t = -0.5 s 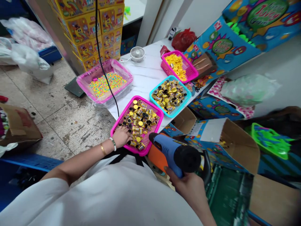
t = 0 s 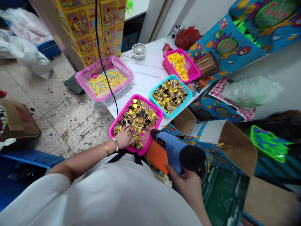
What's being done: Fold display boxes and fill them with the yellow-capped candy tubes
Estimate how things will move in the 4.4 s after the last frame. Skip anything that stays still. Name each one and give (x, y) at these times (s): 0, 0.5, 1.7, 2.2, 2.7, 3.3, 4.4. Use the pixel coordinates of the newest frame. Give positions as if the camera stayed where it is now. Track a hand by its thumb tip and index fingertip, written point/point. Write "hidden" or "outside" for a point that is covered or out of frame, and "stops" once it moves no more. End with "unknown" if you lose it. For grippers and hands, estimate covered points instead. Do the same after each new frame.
blue heat gun: (177, 152) hidden (181, 142) (150, 137) (164, 137) (181, 136) (173, 147)
left hand: (134, 140)/(132, 136) (141, 139)/(140, 133) (142, 131)/(144, 124) (107, 134)/(108, 135) (109, 136)/(110, 136) (143, 126)/(142, 124) (127, 126)/(128, 125)

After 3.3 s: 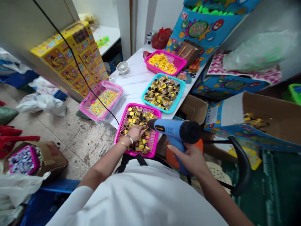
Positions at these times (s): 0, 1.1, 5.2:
blue heat gun: (175, 131) (172, 144) (179, 117)
left hand: (144, 131)/(143, 129) (126, 135)/(127, 134) (152, 121)/(148, 119)
right hand: (167, 145)/(169, 148) (174, 155)/(181, 161) (172, 131)/(179, 137)

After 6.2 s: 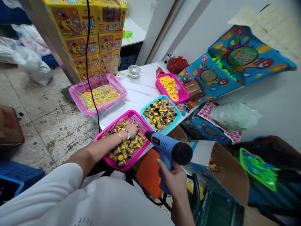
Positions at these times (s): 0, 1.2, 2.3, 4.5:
blue heat gun: (168, 148) (160, 134) (161, 158) (161, 147)
left hand: (138, 132)/(138, 133) (128, 126)/(129, 125) (120, 134)/(122, 131) (131, 136)/(131, 133)
right hand: (159, 159)/(161, 165) (153, 148)/(158, 154) (157, 175)/(163, 182) (148, 161)/(151, 164)

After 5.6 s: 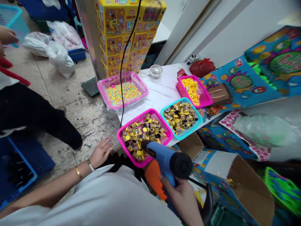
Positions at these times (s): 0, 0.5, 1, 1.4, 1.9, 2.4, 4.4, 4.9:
blue heat gun: (166, 159) (186, 151) (206, 147) (212, 140) (186, 190) (183, 216) (218, 148) (202, 147)
left hand: (112, 148)/(115, 145) (129, 146)/(129, 148) (163, 145)/(154, 138) (165, 142)/(165, 135) (139, 160)/(139, 154) (147, 171)/(152, 163) (140, 152)/(139, 151) (126, 133)/(123, 132)
right hand: (160, 173)/(163, 180) (182, 166)/(183, 172) (204, 164)/(203, 167) (210, 156)/(204, 156) (189, 211)/(184, 200) outside (217, 167)/(216, 172) (202, 164)/(211, 174)

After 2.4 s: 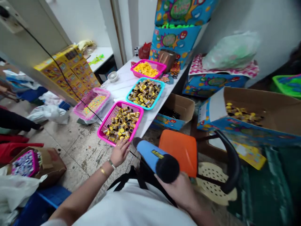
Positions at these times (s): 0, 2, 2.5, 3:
blue heat gun: (155, 159) (150, 96) (142, 103) (138, 98)
left hand: (129, 148)/(132, 140) (119, 138)/(121, 138) (104, 131)/(104, 133) (100, 129)/(99, 129)
right hand: (158, 170)/(158, 171) (151, 108)/(158, 112) (143, 113)/(154, 116) (137, 110)/(145, 113)

